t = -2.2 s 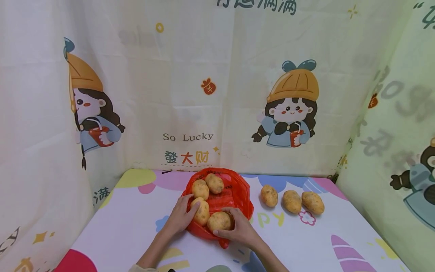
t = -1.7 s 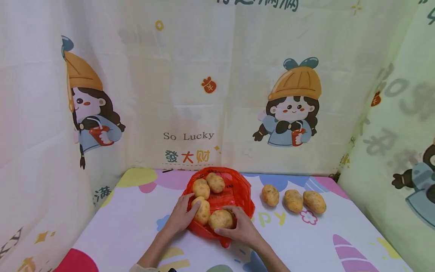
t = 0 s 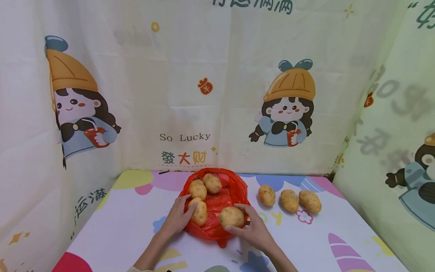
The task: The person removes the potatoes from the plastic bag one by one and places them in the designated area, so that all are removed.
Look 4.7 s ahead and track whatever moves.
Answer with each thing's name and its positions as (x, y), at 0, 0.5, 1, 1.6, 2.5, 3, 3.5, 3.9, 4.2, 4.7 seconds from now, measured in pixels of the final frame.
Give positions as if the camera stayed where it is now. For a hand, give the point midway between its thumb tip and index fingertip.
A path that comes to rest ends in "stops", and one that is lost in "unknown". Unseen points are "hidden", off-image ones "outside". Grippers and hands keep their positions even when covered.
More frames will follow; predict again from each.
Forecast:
round yellow potato: (231, 218) (243, 216) (251, 217) (257, 219) (267, 225) (273, 227) (273, 224) stops
right hand: (231, 218) (241, 215) (250, 217) (257, 219) (264, 226) (270, 231) (271, 230) (264, 227) (255, 224) (237, 223)

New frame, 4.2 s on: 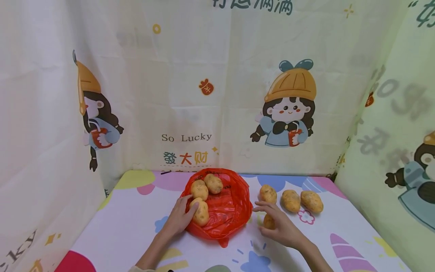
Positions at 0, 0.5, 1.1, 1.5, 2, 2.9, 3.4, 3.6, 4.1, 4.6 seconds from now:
right hand: (256, 223) (238, 222) (220, 217) (209, 217) (202, 216) (199, 216) (200, 217) (200, 217) (201, 216) (206, 215)

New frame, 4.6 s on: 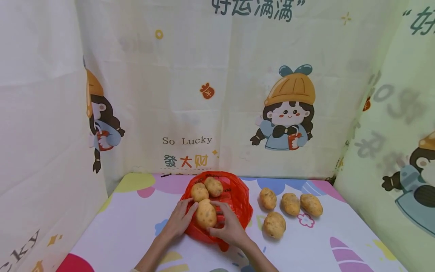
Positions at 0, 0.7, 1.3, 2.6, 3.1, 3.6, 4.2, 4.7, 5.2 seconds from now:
oval yellow potato: (206, 215) (215, 214) (225, 212) (267, 199) (293, 196) (303, 202) (293, 218) stops
right hand: (206, 218) (217, 217) (228, 216) (271, 205) (300, 200) (309, 206) (312, 213) (298, 211) (293, 214)

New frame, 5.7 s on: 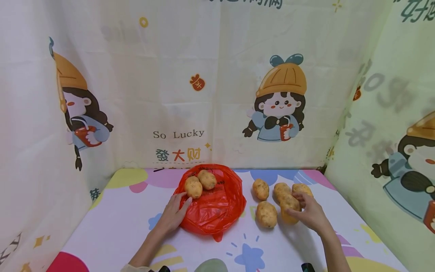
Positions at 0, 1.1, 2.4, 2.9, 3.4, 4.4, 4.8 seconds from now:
long lumpy potato: (207, 179) (207, 179) (206, 178) (206, 179) (206, 179) (215, 175) (224, 179)
right hand: (291, 206) (277, 198) (210, 182) (207, 182) (206, 182) (216, 178) (226, 183)

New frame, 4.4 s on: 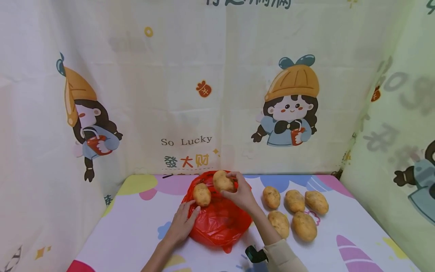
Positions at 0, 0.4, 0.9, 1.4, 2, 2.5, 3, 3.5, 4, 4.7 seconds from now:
long lumpy potato: (223, 182) (232, 187) (246, 197) (264, 203) (285, 207) (308, 206) (324, 211) (331, 221) (331, 226) (331, 229)
right hand: (224, 185) (234, 191) (249, 203) (268, 210) (289, 211) (313, 210) (329, 213) (338, 222) stops

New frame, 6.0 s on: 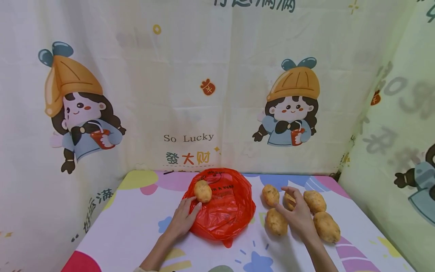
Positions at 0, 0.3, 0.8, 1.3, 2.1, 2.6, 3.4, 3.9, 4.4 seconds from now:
right hand: (280, 198) (266, 196) (246, 197) (231, 198) (210, 195) (205, 194) (202, 195) (204, 195) (209, 195)

